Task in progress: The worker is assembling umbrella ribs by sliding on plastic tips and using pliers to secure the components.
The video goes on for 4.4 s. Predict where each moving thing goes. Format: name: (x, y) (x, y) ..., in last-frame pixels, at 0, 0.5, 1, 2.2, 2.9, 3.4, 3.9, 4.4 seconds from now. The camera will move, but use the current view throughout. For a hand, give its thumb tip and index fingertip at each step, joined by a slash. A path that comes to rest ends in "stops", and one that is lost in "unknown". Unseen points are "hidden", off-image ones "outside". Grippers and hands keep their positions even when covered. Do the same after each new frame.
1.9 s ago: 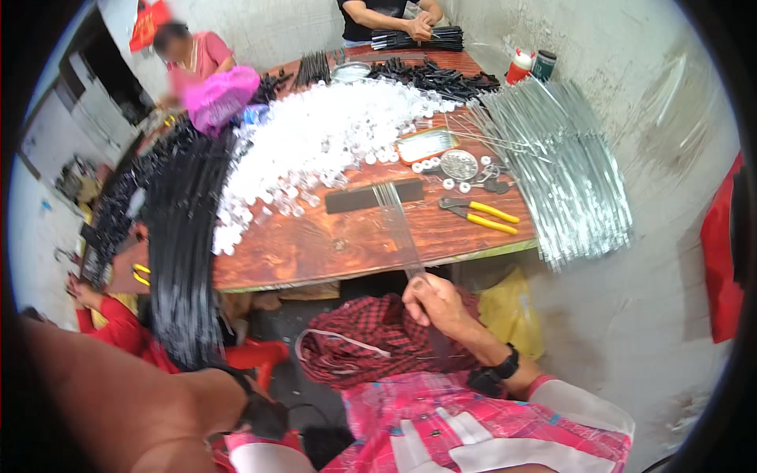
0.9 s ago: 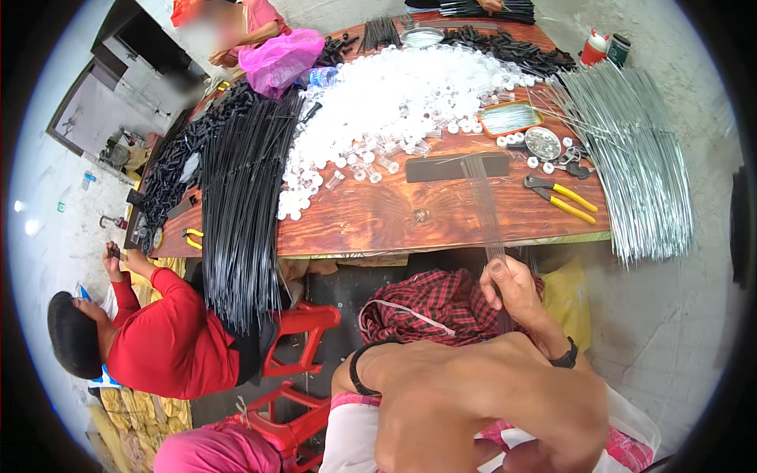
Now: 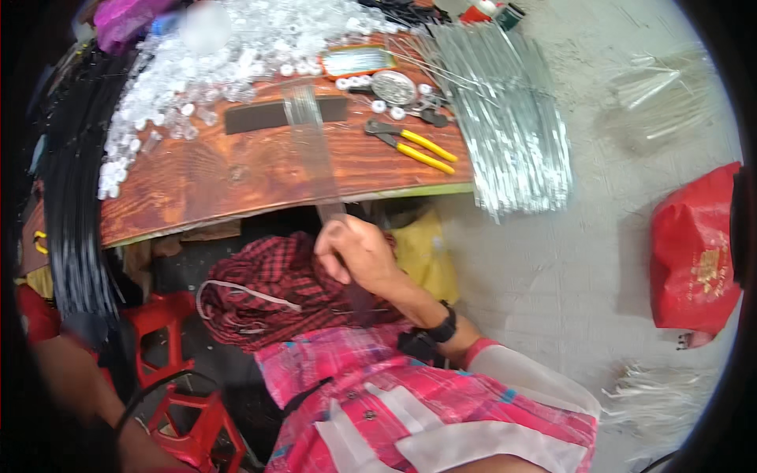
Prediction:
bundle of thin metal umbrella ribs: (326, 199) (313, 213) (325, 201) (330, 191) (329, 201) (248, 208) (217, 209) (218, 210)
left hand: outside/(233, 449) (161, 457)/(120, 421) unknown
right hand: (332, 223)/(323, 249) (319, 236)/(311, 260) (330, 228)/(319, 250) (331, 213)/(320, 235) (328, 221)/(327, 245) (252, 220)/(270, 244) (226, 222)/(244, 239) (224, 222)/(244, 239)

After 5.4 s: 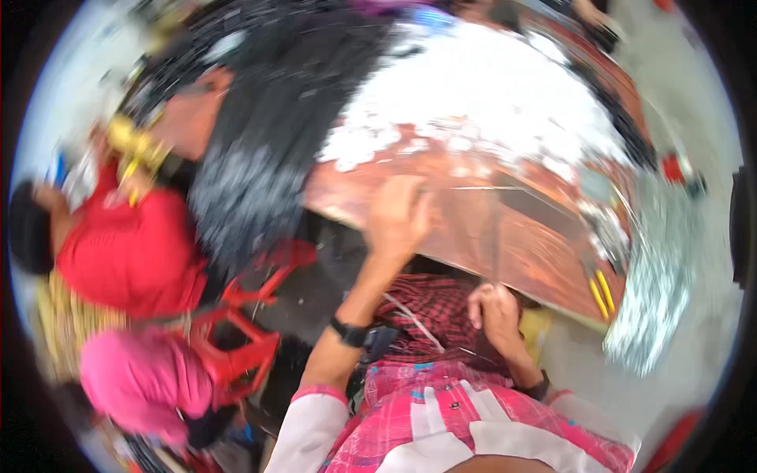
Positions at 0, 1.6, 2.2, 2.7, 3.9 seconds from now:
bundle of thin metal umbrella ribs: (492, 272) (532, 298) (525, 303) (512, 316) (506, 311)
white plastic umbrella hub: hidden hidden (482, 146) (524, 230) (523, 230)
short thin tie wire: (471, 188) (510, 180) (540, 205) (570, 247) (564, 247)
left hand: (427, 197)/(422, 184) (455, 144)/(454, 128) (486, 156)/(478, 144) (517, 245)/(530, 203) (515, 248)/(527, 207)
right hand: (488, 288)/(476, 302) (536, 315)/(507, 321) (527, 319)/(503, 323) (515, 334)/(493, 336) (506, 329)/(487, 334)

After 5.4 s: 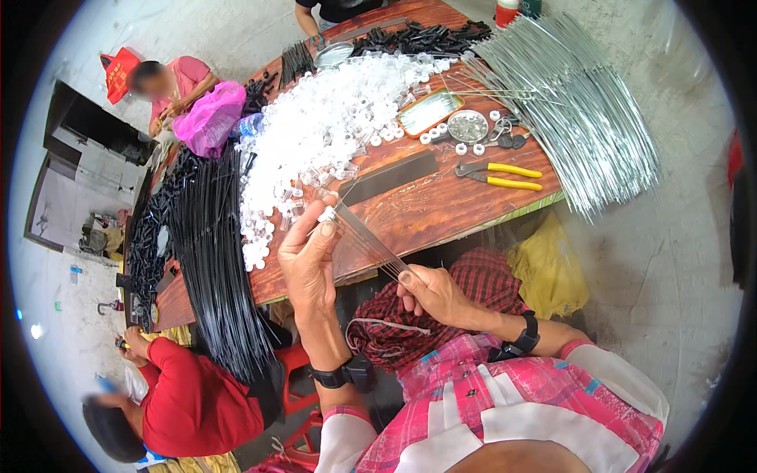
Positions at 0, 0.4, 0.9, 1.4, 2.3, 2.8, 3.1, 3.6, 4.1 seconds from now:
white plastic umbrella hub: (328, 214) (323, 225) (322, 230) (322, 235) (324, 226) stops
short thin tie wire: (345, 194) (343, 205) (337, 213) (336, 216) (338, 207) stops
left hand: (329, 227)/(320, 202) (324, 240)/(315, 209) (320, 242)/(309, 211) (315, 251)/(311, 230) (320, 243)/(312, 220) (319, 240)/(312, 220) (320, 237)/(313, 217) stops
right hand: (405, 274)/(406, 295) (402, 281)/(400, 307) (407, 279)/(399, 304) (403, 286)/(398, 310) (369, 253)/(374, 248) (369, 249)/(374, 250) (368, 251)/(372, 247) (369, 247)/(371, 250) (372, 247)/(381, 256)

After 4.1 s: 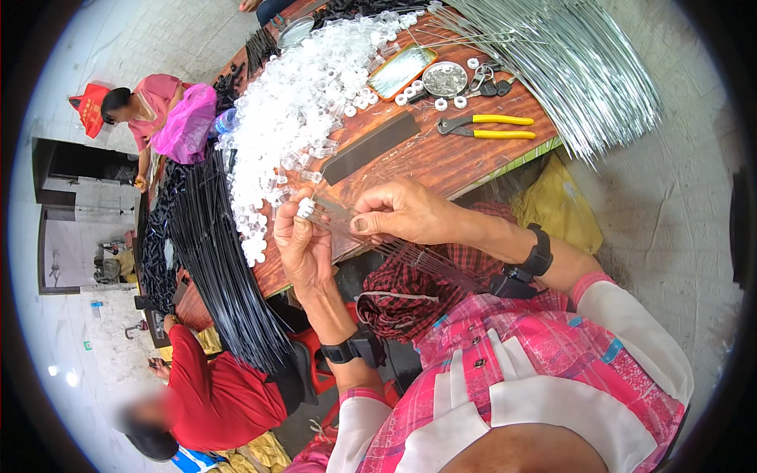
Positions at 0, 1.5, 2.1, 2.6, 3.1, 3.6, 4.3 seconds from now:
bundle of thin metal umbrella ribs: (394, 246) (377, 248) (387, 251) (389, 254) (389, 254) (388, 259) (373, 259)
white plastic umbrella hub: (305, 209) (289, 200) (300, 204) (301, 215) (300, 215) (293, 220) (283, 218)
short thin tie wire: (315, 194) (301, 187) (313, 194) (313, 199) (312, 199) (302, 204) (296, 203)
left hand: (300, 224)/(290, 204) (295, 207)/(281, 185) (303, 213)/(297, 187) (313, 224)/(300, 196) (315, 222)/(298, 193) (312, 221)/(292, 196) (298, 227)/(285, 201)
right hand: (356, 227)/(369, 233) (340, 223)/(346, 217) (347, 222)/(356, 223) (343, 231)/(353, 239) (345, 228)/(357, 237) (339, 232)/(351, 240) (332, 235)/(339, 231)

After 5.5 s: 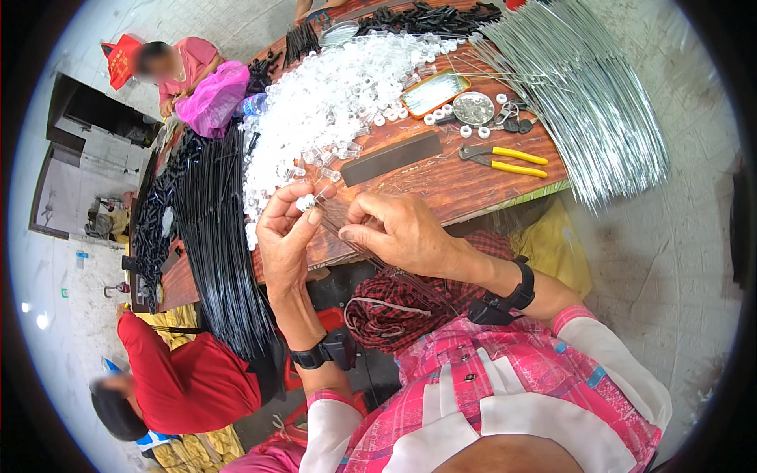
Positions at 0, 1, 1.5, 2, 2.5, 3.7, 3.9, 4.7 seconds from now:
right hand: (350, 232)/(360, 222) (358, 231)/(364, 235) (355, 231)/(364, 237) (361, 237)/(361, 235) (359, 228)/(368, 222) (366, 232)/(368, 225) (364, 239)/(369, 230) (363, 252)/(367, 245)

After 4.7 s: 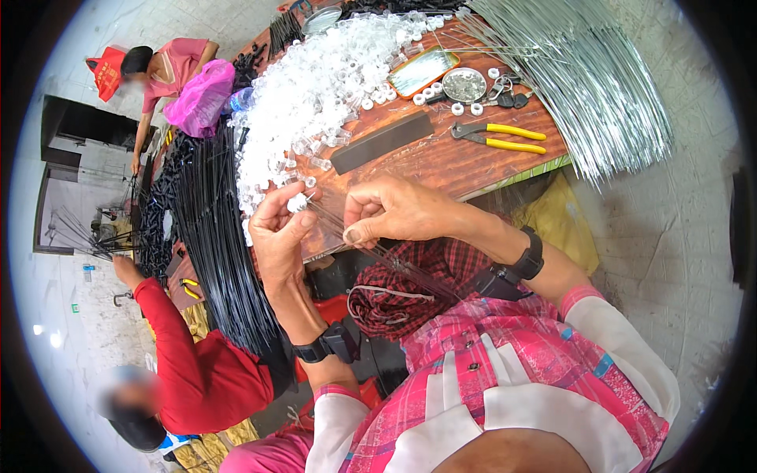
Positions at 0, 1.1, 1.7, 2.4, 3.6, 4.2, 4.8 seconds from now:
white plastic umbrella hub: (297, 203) (292, 197) (292, 205) (296, 200) (292, 209) (295, 207) (279, 181)
left hand: (312, 215)/(295, 182) (307, 208)/(289, 178) (311, 216)/(295, 185) (313, 210)/(298, 180) (309, 214)/(295, 185) (311, 216)/(294, 180) (287, 188)/(281, 161)
right hand: (353, 241)/(358, 233) (401, 266)/(405, 255) (400, 270)/(402, 261) (399, 268)/(402, 259) (399, 269)/(405, 260) (400, 253)/(404, 243) (390, 249)/(400, 239)

